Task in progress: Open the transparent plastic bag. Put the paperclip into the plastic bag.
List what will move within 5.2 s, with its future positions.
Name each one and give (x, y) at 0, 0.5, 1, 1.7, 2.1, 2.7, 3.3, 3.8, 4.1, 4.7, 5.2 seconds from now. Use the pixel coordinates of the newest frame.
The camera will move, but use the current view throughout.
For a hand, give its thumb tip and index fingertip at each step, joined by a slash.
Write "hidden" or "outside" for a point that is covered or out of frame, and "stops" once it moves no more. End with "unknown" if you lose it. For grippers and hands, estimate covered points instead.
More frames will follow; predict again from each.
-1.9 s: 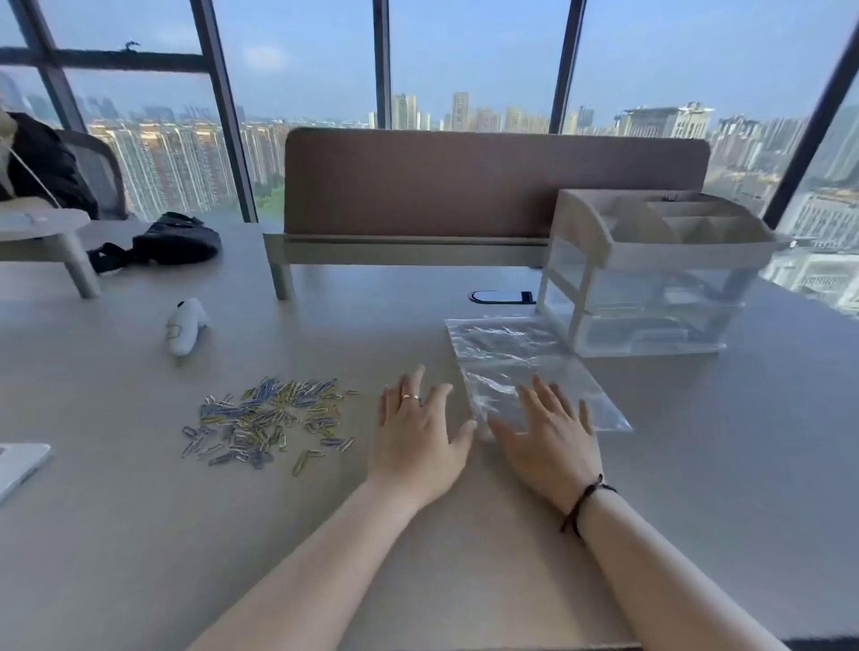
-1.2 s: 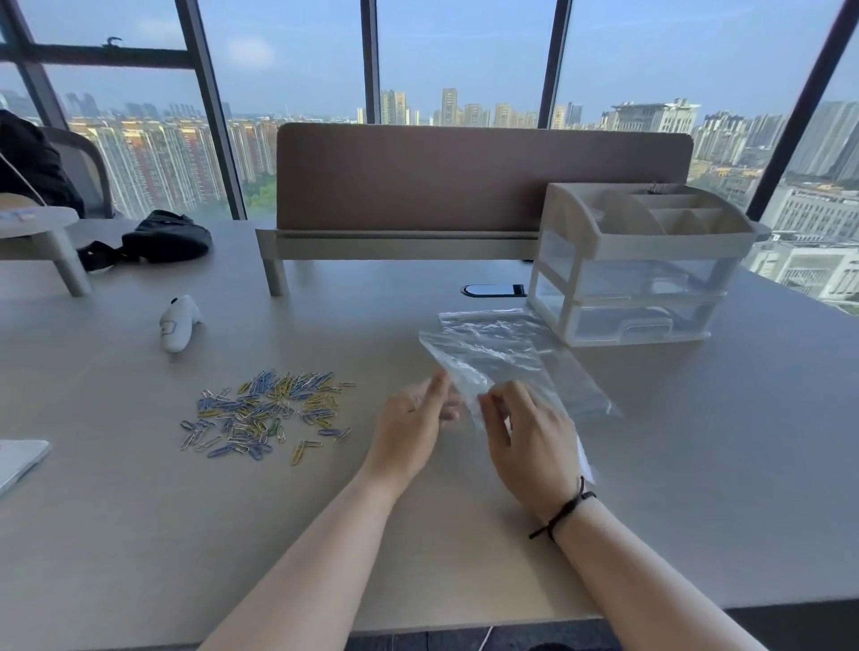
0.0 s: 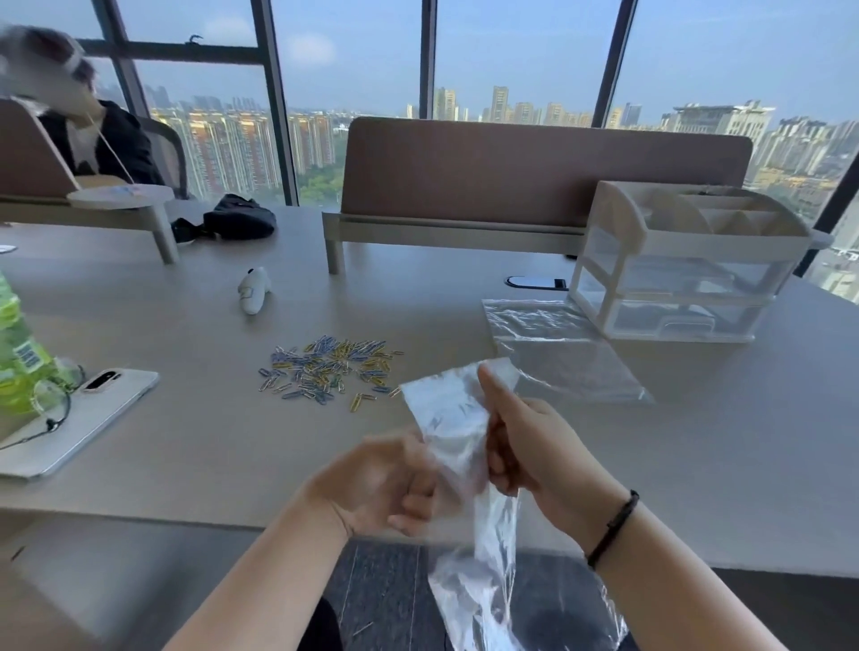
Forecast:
transparent plastic zip bag: (483, 517) (470, 528) (452, 592) (417, 575) (393, 563) (413, 576) (335, 600) (314, 643) outside outside (256, 639)
left hand: (450, 490)/(455, 486) (459, 441)/(474, 465) (464, 489)/(427, 506) (452, 456)/(413, 479) (419, 456)/(410, 465) (415, 458)/(400, 470) (350, 434)/(352, 433) (339, 475)/(345, 460) (274, 584)/(277, 553) (181, 601)/(192, 600) (251, 586)/(264, 565)
right hand: (475, 370)/(487, 449) (438, 451)/(483, 485) (440, 420)/(406, 506) (447, 437)/(454, 493) (458, 454)/(483, 490) (400, 538)/(404, 493) (381, 611)/(378, 615) (326, 588)/(329, 590) (281, 594)/(283, 604) (253, 629)/(263, 625) (303, 586)/(287, 590)

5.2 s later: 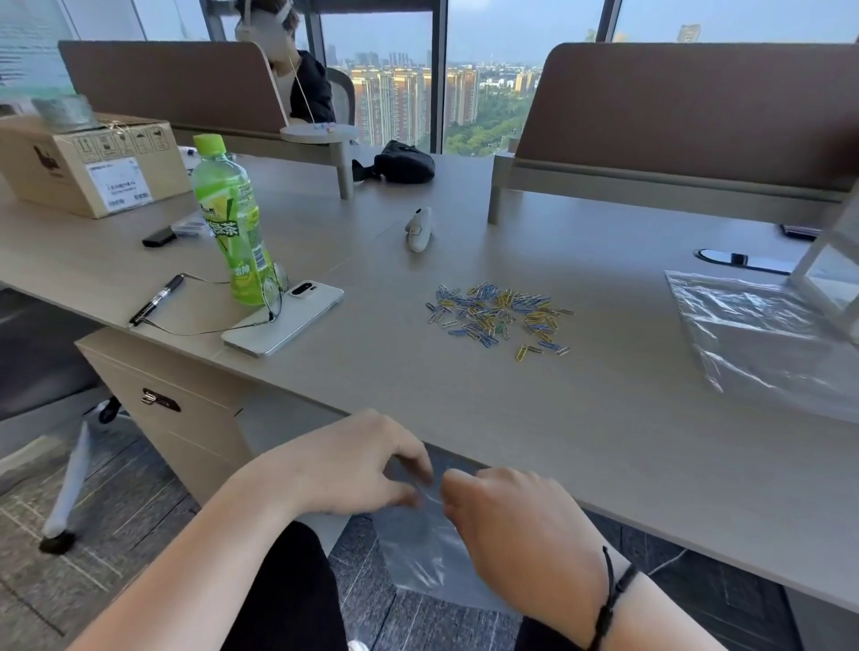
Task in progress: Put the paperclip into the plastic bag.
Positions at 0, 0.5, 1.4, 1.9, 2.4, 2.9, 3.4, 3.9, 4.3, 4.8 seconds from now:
transparent plastic zip bag: (432, 544) (449, 537) (442, 526) (439, 528) (432, 535) (432, 529) (431, 535) stops
pile of blue and yellow paperclips: (497, 317) (497, 317) (497, 317) (497, 317) (497, 317) (489, 307) stops
left hand: (426, 496)/(435, 481) (446, 497)/(443, 500) (444, 501)/(446, 494) (447, 496)/(447, 491) (442, 493)/(441, 487) (442, 486)/(441, 482) (444, 490)/(444, 482) (442, 492)/(442, 485) (449, 493)/(449, 485) (449, 493)/(452, 483)
right hand: (474, 512)/(464, 510) (522, 344)/(525, 336) (444, 380)/(414, 416) (449, 331)/(397, 366) (456, 337)/(418, 362) (471, 343)/(482, 315) (469, 391)/(453, 390) (497, 335)/(477, 355) (473, 354)/(444, 382) (464, 360)/(433, 419)

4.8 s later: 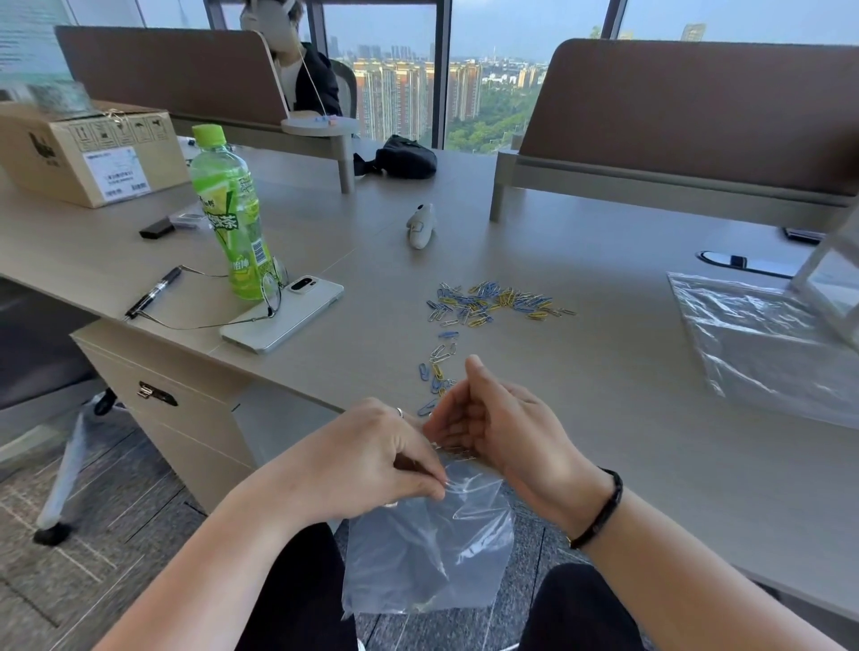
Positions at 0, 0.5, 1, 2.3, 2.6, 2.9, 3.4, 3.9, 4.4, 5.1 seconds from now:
transparent plastic zip bag: (429, 541) (426, 542) (420, 536) (407, 534) (405, 534) (406, 533) (405, 529) (406, 530) (408, 530) (416, 537)
left hand: (449, 494)/(452, 484) (445, 491)/(447, 482) (436, 488)/(439, 479) (421, 487)/(427, 476) (426, 485)/(426, 476) (427, 482)/(428, 474) (425, 481)/(426, 472) (428, 484)/(431, 474) (431, 484)/(434, 474) (442, 487)/(444, 479)
right hand: (466, 359)/(434, 419) (479, 341)/(447, 395) (480, 312)/(442, 355) (432, 340)/(377, 384) (493, 305)/(428, 338) (508, 288)/(467, 318) (408, 313)/(401, 343) (423, 307)/(397, 343) (422, 318)/(378, 381) (440, 354)/(389, 376)

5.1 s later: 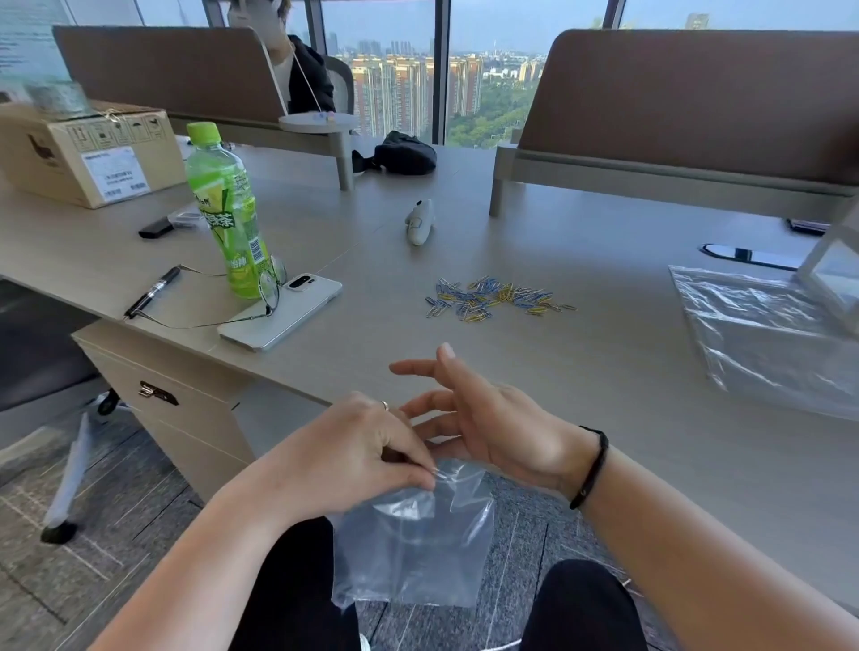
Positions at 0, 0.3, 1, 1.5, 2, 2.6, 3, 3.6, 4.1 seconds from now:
transparent plastic zip bag: (413, 534) (409, 537) (418, 532) (424, 540) (422, 519) (421, 526) (418, 531) stops
pile of blue and yellow paperclips: (490, 298) (490, 298) (490, 298) (490, 298) (488, 297) (472, 302) (466, 294) stops
left hand: (439, 484)/(441, 476) (432, 479)/(430, 468) (421, 515)/(369, 480) (434, 483)/(426, 480) (435, 497)/(428, 496) (433, 502)/(429, 494) (429, 507)/(425, 498) (426, 501)/(423, 492) (426, 496)/(422, 487)
right hand: (437, 351)/(386, 373) (408, 437)/(393, 427) (450, 479)/(435, 481) (443, 476)/(428, 480) (535, 298)/(564, 285) (490, 326)/(484, 333) (453, 323)/(444, 336) (459, 293)/(411, 339) (427, 310)/(375, 360)

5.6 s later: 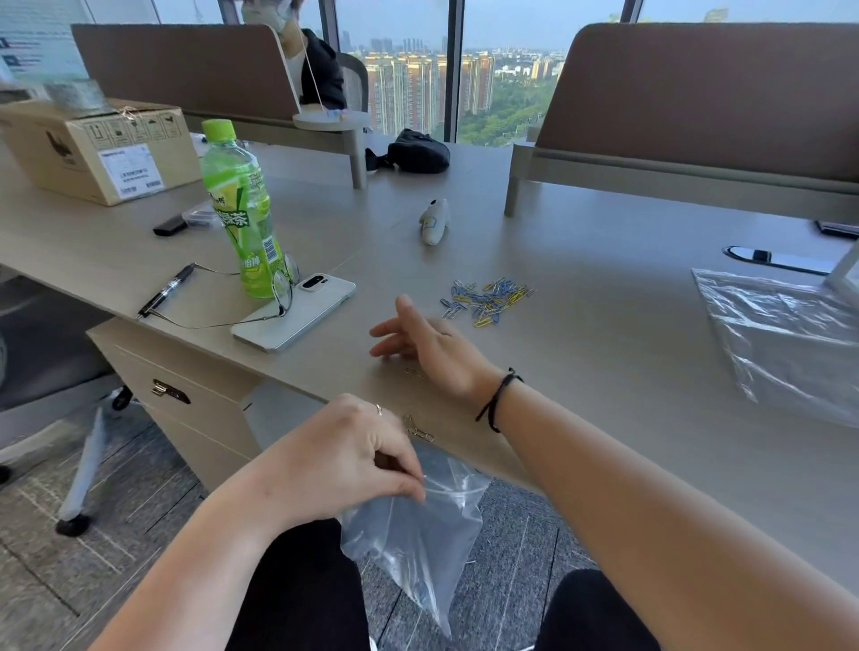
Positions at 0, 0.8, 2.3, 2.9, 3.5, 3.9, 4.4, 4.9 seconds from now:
transparent plastic zip bag: (419, 534) (419, 523) (438, 519) (461, 553) (439, 547) (441, 542) (458, 560) (500, 562)
pile of blue and yellow paperclips: (485, 299) (485, 299) (427, 358) (482, 412) (485, 417) stops
left hand: (431, 497)/(427, 491) (434, 486)/(430, 480) (456, 490)/(450, 483) (477, 520)/(473, 512) (456, 513)/(453, 503) (455, 509)/(452, 502) (482, 527)/(487, 519) (496, 543)/(504, 528)
right hand: (398, 295)/(370, 340) (477, 300)/(431, 344) (421, 360)/(402, 350) (449, 414)/(431, 403) (426, 327)/(420, 319) (444, 364)/(417, 380) (560, 336)/(526, 357) (565, 351)/(526, 380)

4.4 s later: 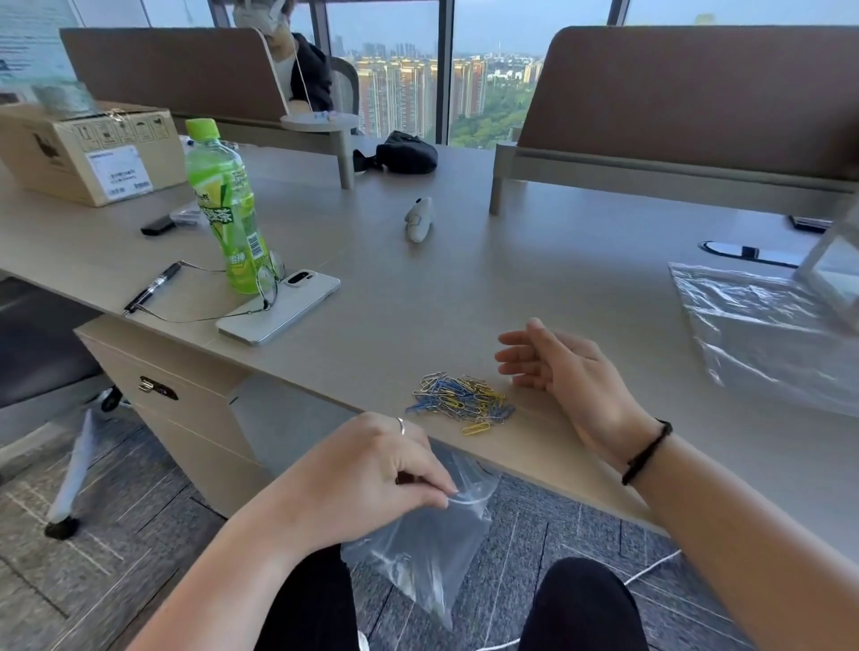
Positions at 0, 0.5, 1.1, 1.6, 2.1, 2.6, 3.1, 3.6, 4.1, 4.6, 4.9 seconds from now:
transparent plastic zip bag: (429, 534) (470, 536) (460, 545) (467, 538) (449, 535) (459, 540) (450, 531) (439, 526) stops
pile of blue and yellow paperclips: (460, 400) (462, 400) (457, 403) (458, 399) (451, 402) (449, 407) (447, 408) (445, 413) (454, 438) (456, 434) hidden
left hand: (454, 503)/(458, 495) (467, 517)/(475, 504) (479, 509)/(484, 499) (472, 499)/(478, 484) (456, 491)/(462, 479) (475, 489)/(481, 478) (457, 485)/(464, 470) (448, 481)/(453, 471) (455, 483)/(460, 471) (455, 483)/(460, 472) (447, 478)/(450, 469)
right hand: (531, 323)/(500, 344) (534, 336)/(498, 365) (530, 363)/(495, 392) (540, 344)/(503, 376) (495, 326)/(479, 367) (517, 360)/(498, 404) (512, 327)/(493, 361) (425, 311)/(392, 362) (446, 318)/(391, 365) (478, 312)/(423, 349) (434, 346)/(379, 382)

